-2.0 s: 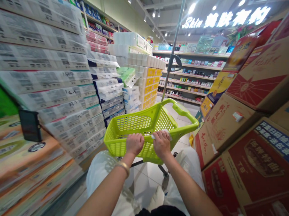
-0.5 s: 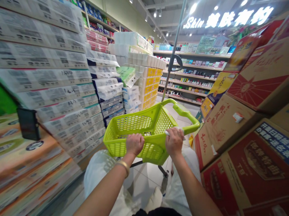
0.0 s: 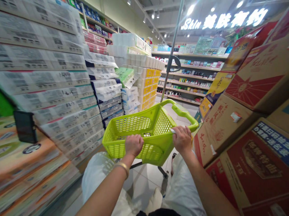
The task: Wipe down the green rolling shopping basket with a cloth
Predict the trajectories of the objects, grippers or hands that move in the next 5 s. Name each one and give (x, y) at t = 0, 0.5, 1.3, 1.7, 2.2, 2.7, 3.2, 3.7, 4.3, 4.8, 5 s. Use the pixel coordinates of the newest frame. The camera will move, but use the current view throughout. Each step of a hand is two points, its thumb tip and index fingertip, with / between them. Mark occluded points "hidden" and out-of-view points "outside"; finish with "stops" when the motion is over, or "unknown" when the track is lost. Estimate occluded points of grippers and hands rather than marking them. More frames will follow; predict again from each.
small white cloth: (175, 131) (165, 133) (185, 127) (156, 137) (188, 127) (159, 137) (188, 128) (191, 129) (178, 141) (164, 152) (170, 137)
left hand: (141, 138)/(140, 142) (142, 138)/(141, 142) (141, 138)/(141, 142) (141, 138)/(140, 142) (141, 138)/(140, 143) (141, 139)/(139, 143) (141, 138)/(140, 143) (139, 137)/(138, 142) (128, 130)/(130, 126) (154, 135)/(160, 138) (153, 133)/(156, 141)
right hand: (176, 133)/(172, 130) (163, 138)/(159, 134) (185, 130)/(181, 127) (153, 141)/(149, 137) (188, 130)/(184, 126) (157, 141)/(153, 136) (189, 130)/(184, 128) (192, 131)/(187, 130) (179, 145)/(173, 138) (169, 155)/(157, 149) (174, 139)/(165, 136)

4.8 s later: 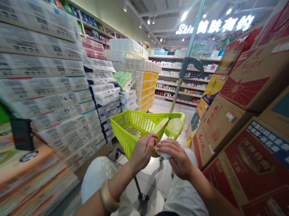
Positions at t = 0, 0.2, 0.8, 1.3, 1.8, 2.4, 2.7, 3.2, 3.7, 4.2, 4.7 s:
small white cloth: (163, 153) (169, 138) (161, 130) (156, 131) (163, 123) (164, 123) (154, 131) (154, 130) (162, 128) (166, 126) (169, 123)
left hand: (154, 137)/(159, 140) (153, 135)/(156, 143) (164, 145)/(159, 147) (161, 146)/(156, 146) (160, 146)/(154, 148) (161, 147)/(155, 145) (159, 147)/(154, 145) (159, 145)/(154, 145) stops
right hand: (169, 156)/(157, 151) (173, 140)/(164, 138) (164, 131)/(159, 131) (155, 128)/(157, 134) (162, 119)/(165, 127) (163, 121)/(162, 128) (157, 129)/(152, 133) (158, 132)/(151, 131) (164, 130)/(158, 127) (169, 129)/(162, 125) (172, 125)/(166, 122)

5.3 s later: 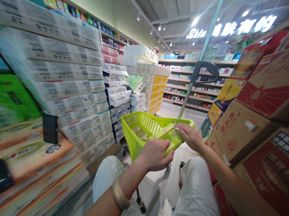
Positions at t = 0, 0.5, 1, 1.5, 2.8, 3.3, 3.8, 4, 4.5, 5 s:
green rolling shopping basket: (152, 131) (151, 131) (151, 131) (152, 131) (158, 131) (162, 131) (164, 132) (164, 132) (166, 132) (166, 131)
small white cloth: (177, 128) (176, 127) (173, 126) (169, 132) (177, 129) (178, 130) (184, 130) (187, 129) (179, 129) (177, 128)
left hand: (173, 152)/(167, 152) (175, 154)/(168, 154) (173, 153)/(166, 153) (172, 155)/(166, 156) (166, 147)/(159, 149) (164, 144)/(159, 148) (163, 144)/(158, 148) (162, 144)/(157, 147) (158, 134)/(153, 138) (159, 132)/(154, 135)
right hand: (179, 130)/(172, 128) (176, 125)/(172, 130) (172, 124)/(174, 131) (170, 130)/(171, 137) (176, 127)/(177, 134) (178, 128)/(179, 137) unknown

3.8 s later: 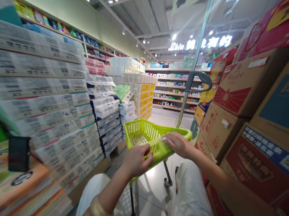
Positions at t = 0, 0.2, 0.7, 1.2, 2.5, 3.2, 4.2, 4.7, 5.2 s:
green rolling shopping basket: (152, 140) (152, 140) (154, 139) (155, 138) (153, 131) (157, 127) (156, 125) stops
small white cloth: (172, 135) (174, 134) (167, 135) (165, 134) (172, 128) (168, 129) (166, 129) (169, 125) (169, 115)
left hand: (151, 153)/(147, 158) (151, 152)/(147, 157) (147, 143)/(143, 148) (147, 140)/(143, 144) (139, 132)/(136, 136) (151, 128)/(153, 126) (158, 127)/(153, 133) (159, 128)/(153, 134) (157, 130)/(151, 136)

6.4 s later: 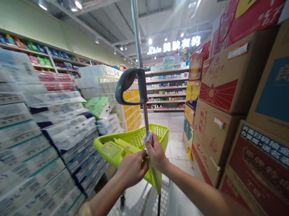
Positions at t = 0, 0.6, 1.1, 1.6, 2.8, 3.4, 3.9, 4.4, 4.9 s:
green rolling shopping basket: (140, 149) (138, 150) (136, 155) (128, 162) (127, 162) (137, 155) (137, 153) (138, 152) (141, 153)
small white cloth: (148, 140) (146, 133) (141, 117) (125, 83) (140, 106) (138, 141) (143, 159) (144, 156) (139, 161)
left hand: (147, 162)/(147, 159) (147, 164)/(147, 161) (134, 144)/(135, 134) (109, 104)/(106, 86) (108, 104)/(102, 86) (121, 132)/(119, 120) (140, 165)/(143, 156) (135, 166)/(139, 157) (131, 165)/(131, 162)
right hand: (145, 140)/(145, 137) (147, 130)/(144, 131) (145, 113)/(141, 116) (127, 91)/(123, 65) (140, 95)/(133, 102) (140, 135)/(138, 140) (144, 159)/(141, 160) (147, 158)/(143, 159) (143, 161)/(138, 163)

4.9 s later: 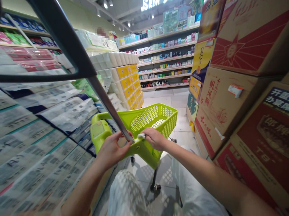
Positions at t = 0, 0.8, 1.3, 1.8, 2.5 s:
small white cloth: (141, 136) (137, 140) (143, 136) (138, 140) (133, 141)
left hand: (132, 141)/(132, 138) (135, 142)/(132, 143) (134, 145)/(132, 143) (134, 144)/(133, 142) (133, 144)/(129, 145)
right hand: (146, 136)/(141, 138) (139, 139)/(137, 139) (146, 138)/(142, 138) (139, 141)/(135, 141) (134, 139)/(134, 141)

